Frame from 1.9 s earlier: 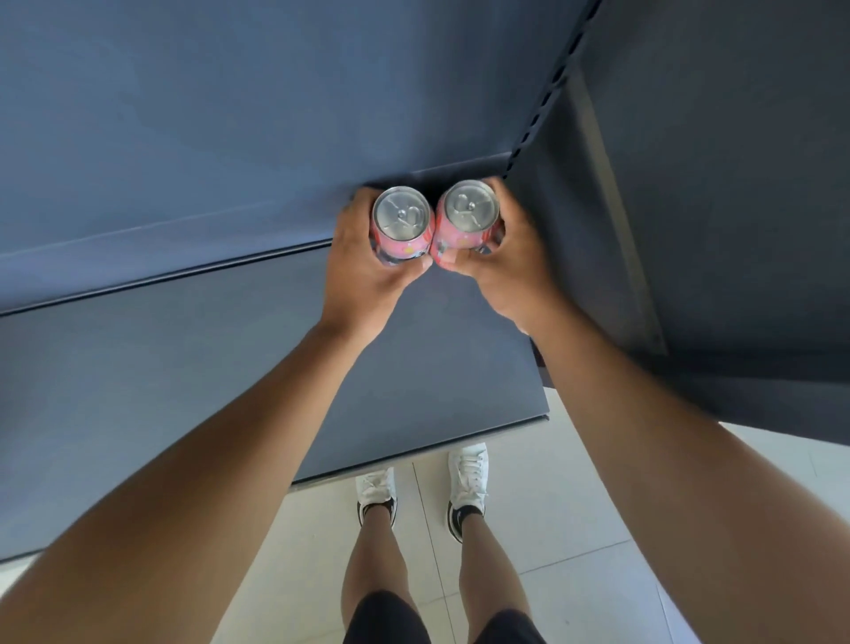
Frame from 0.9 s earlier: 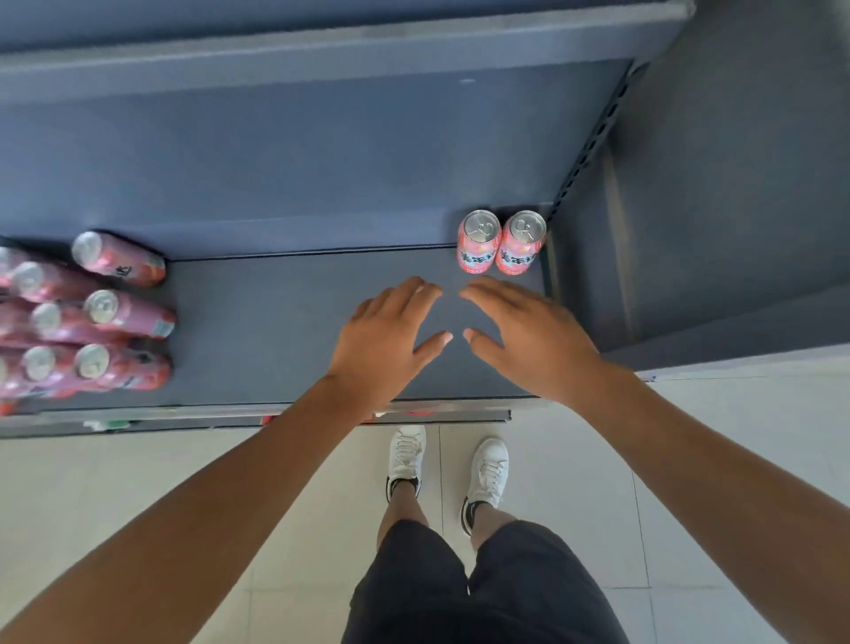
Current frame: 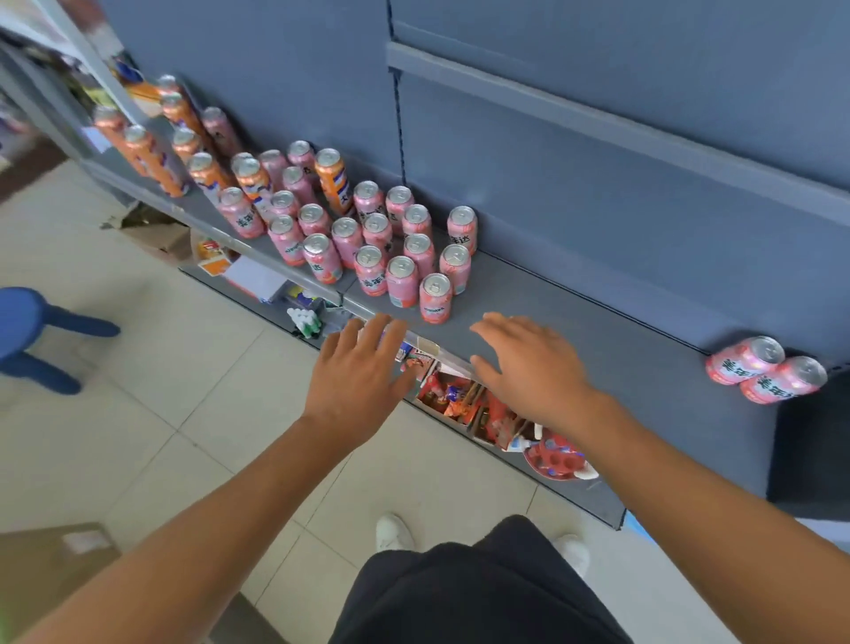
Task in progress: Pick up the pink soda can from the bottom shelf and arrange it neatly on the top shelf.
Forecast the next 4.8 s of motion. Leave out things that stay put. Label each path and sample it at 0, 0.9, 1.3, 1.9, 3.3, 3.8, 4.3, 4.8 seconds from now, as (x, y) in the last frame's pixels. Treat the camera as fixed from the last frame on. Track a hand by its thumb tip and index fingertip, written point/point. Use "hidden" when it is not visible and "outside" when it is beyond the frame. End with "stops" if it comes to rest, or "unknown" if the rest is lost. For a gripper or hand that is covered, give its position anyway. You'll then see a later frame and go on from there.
pink soda can: (371, 270) (371, 270) (371, 270) (372, 268) (362, 198) (414, 214) (592, 304) (714, 363)
pink soda can: (436, 297) (436, 297) (436, 297) (438, 297) (434, 248) (477, 272) (648, 375) (781, 439)
left hand: (413, 367)/(396, 331) (344, 286)/(331, 259) (359, 284)/(350, 255) (377, 277)/(371, 255) (367, 199)/(384, 188) (423, 220)/(438, 198) (609, 341)/(622, 292) (712, 407)/(749, 345)
right hand: (474, 352)/(474, 323) (422, 283)/(441, 267) (416, 290)/(454, 271) (412, 289)/(447, 289) (452, 207)/(428, 221) (484, 229)/(483, 247) (653, 341)/(664, 342) (766, 408)/(838, 406)

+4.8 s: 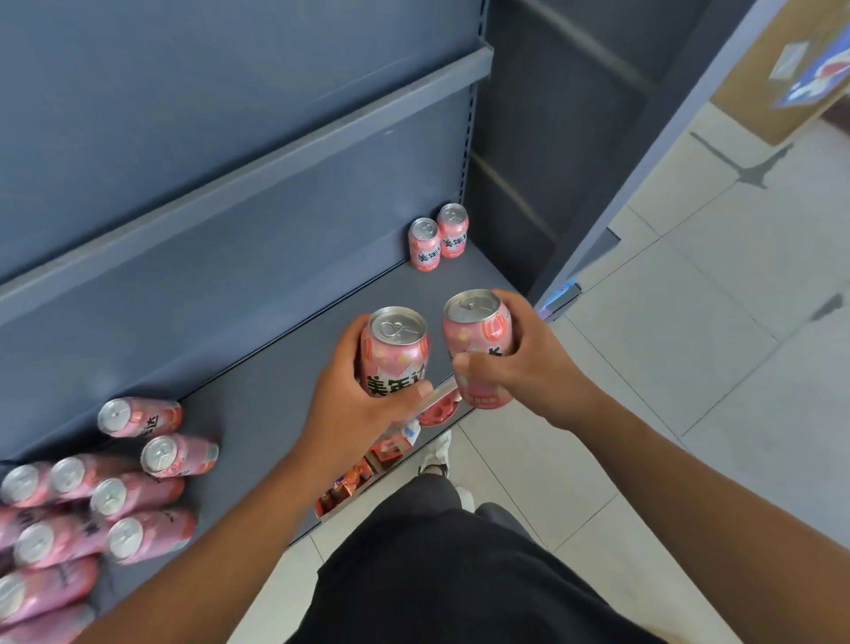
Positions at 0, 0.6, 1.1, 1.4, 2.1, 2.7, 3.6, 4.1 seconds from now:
pink soda can: (394, 359) (413, 272) (435, 270) (443, 267) stops
pink soda can: (479, 348) (459, 250) (466, 244) (471, 245) stops
left hand: (430, 388)/(393, 319) (434, 281)/(407, 242) (456, 270)/(427, 251) (466, 262)/(431, 246) (451, 273)/(425, 261) (400, 340)/(361, 337) outside outside
right hand: (449, 356)/(472, 298) (443, 271)/(448, 227) (460, 258)/(453, 223) (464, 259)/(463, 237) (475, 265)/(466, 235) (423, 306)/(392, 285) outside outside/(94, 642)

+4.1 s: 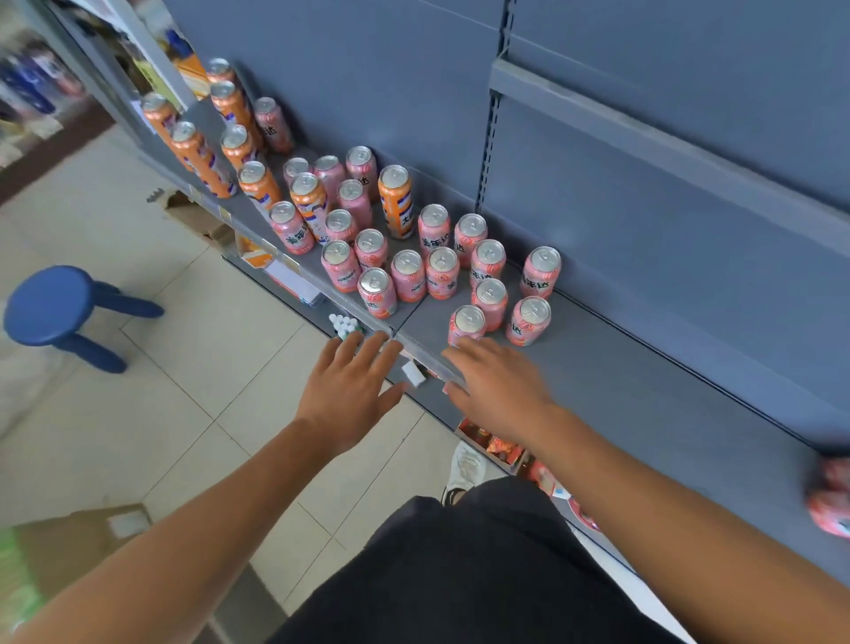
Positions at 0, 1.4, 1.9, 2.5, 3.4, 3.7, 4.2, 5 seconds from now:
pink soda can: (377, 292) (376, 293) (380, 290) (397, 252) (575, 355) (744, 545) outside outside
pink soda can: (466, 327) (472, 332) (465, 320) (477, 304) (634, 445) outside outside outside
left hand: (404, 381)/(391, 348) (380, 306)/(376, 272) (382, 306)/(382, 269) (408, 248)/(413, 228) (590, 397)/(620, 335) outside/(831, 560) outside outside
right hand: (452, 381)/(452, 362) (442, 320)/(478, 317) (433, 309)/(468, 291) (478, 259)/(470, 269) (623, 411)/(660, 407) outside outside outside

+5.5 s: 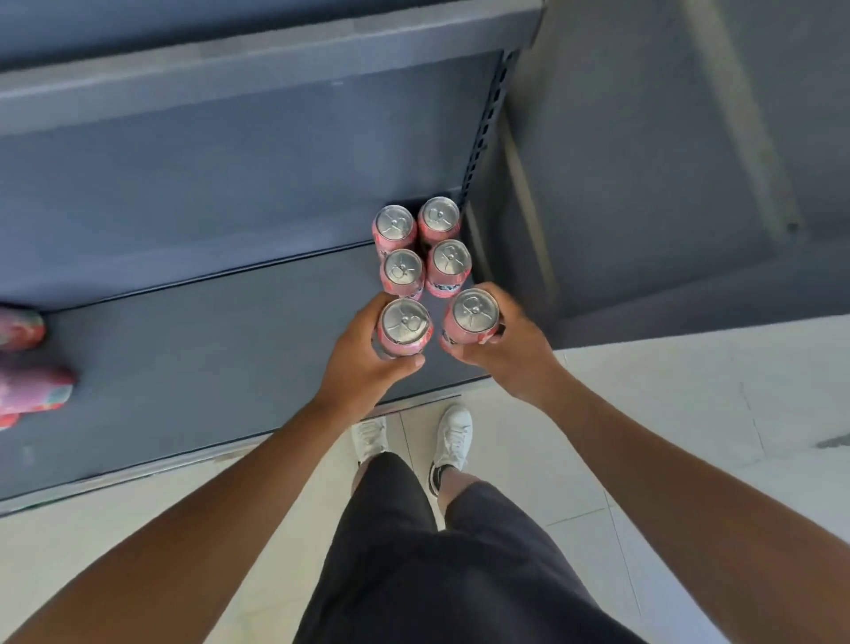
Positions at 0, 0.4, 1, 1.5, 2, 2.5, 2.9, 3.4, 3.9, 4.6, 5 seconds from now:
pink soda can: (471, 320) (464, 313) stops
pink soda can: (36, 390) (36, 390) (36, 390) (36, 390) (36, 390) (36, 390) (36, 390) (36, 390) (36, 390) outside outside
left hand: (427, 358)/(409, 309) (430, 341)/(402, 300) (431, 342)/(400, 296) (366, 411)/(332, 366) (116, 591)/(44, 558) outside outside outside outside outside outside
right hand: (448, 349)/(462, 299) (449, 336)/(455, 296) (442, 332)/(457, 277) (419, 381)/(410, 337) (157, 531)/(128, 475) outside outside outside outside outside outside

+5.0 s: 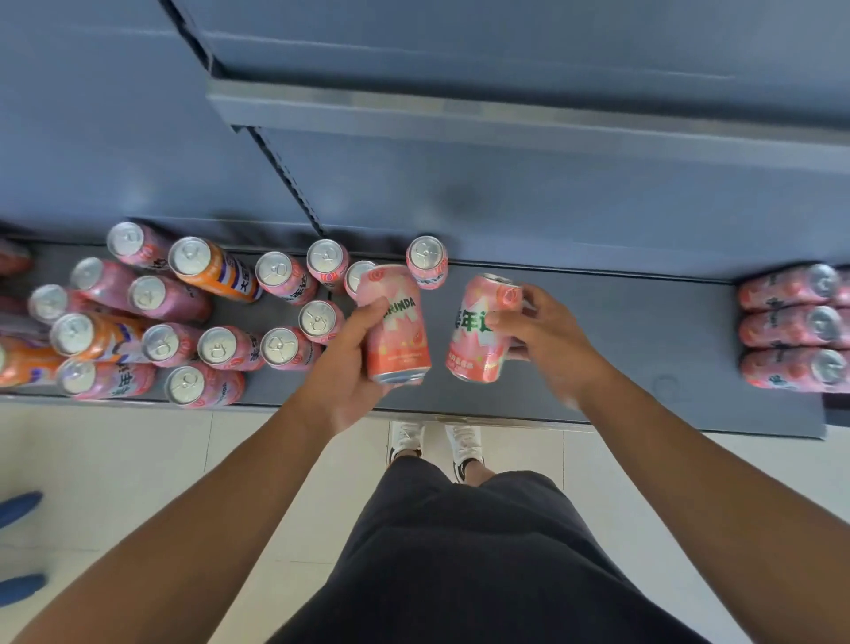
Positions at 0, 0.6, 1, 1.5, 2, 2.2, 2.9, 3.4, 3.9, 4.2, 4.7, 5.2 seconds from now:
pink soda can: (394, 325) (420, 298) (501, 341) (736, 529) outside outside outside (839, 419) (808, 410) stops
pink soda can: (483, 328) (522, 314) (610, 372) (847, 576) outside outside outside outside outside stops
left hand: (393, 308)/(409, 306) (415, 276)/(441, 287) (527, 392)/(528, 323) (801, 614)/(769, 491) outside outside outside outside (834, 437)/(812, 391) (842, 440)/(818, 388) outside (839, 548)/(816, 500)
right hand: (483, 322)/(491, 294) (498, 306)/(508, 289) (586, 363)/(621, 336) (839, 587)/outside outside outside outside outside (843, 435)/outside outside outside outside

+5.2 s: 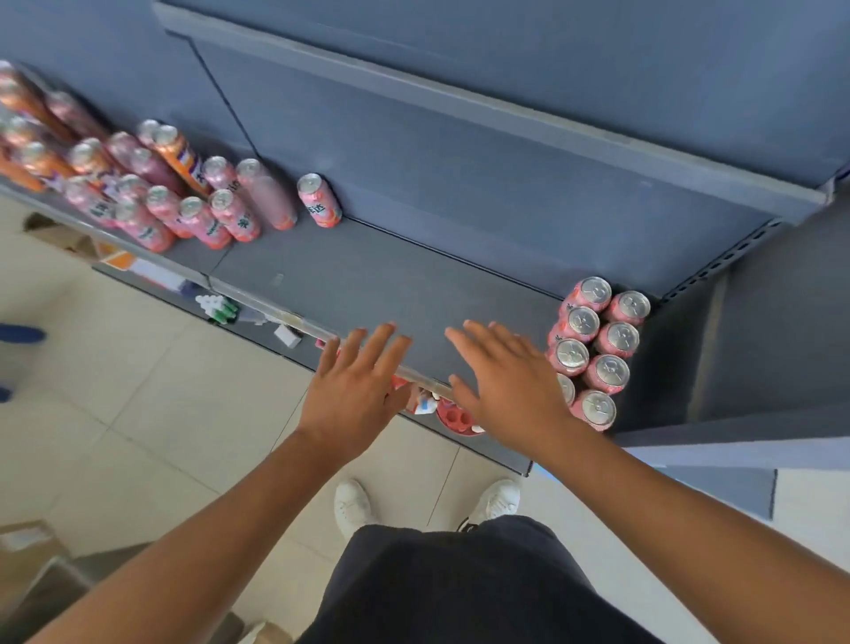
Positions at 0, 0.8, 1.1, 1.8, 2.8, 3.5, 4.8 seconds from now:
pink soda can: (142, 226) (142, 226) (142, 226) (142, 226) (142, 223) (90, 182) (130, 178)
pink soda can: (205, 222) (205, 222) (205, 222) (205, 222) (196, 229) (156, 201) (181, 218)
left hand: (410, 387)/(402, 341) (129, 359)/(104, 316) (119, 302)/(100, 268) (105, 224)/(86, 205) (140, 227)/(127, 203) (55, 142)/(97, 160) (75, 169)/(147, 152)
right hand: (459, 382)/(459, 340) (167, 328)/(179, 293) (169, 272)/(180, 242) (175, 210)/(188, 191) (162, 221)/(190, 205) (120, 175)/(156, 173) (118, 192)/(164, 158)

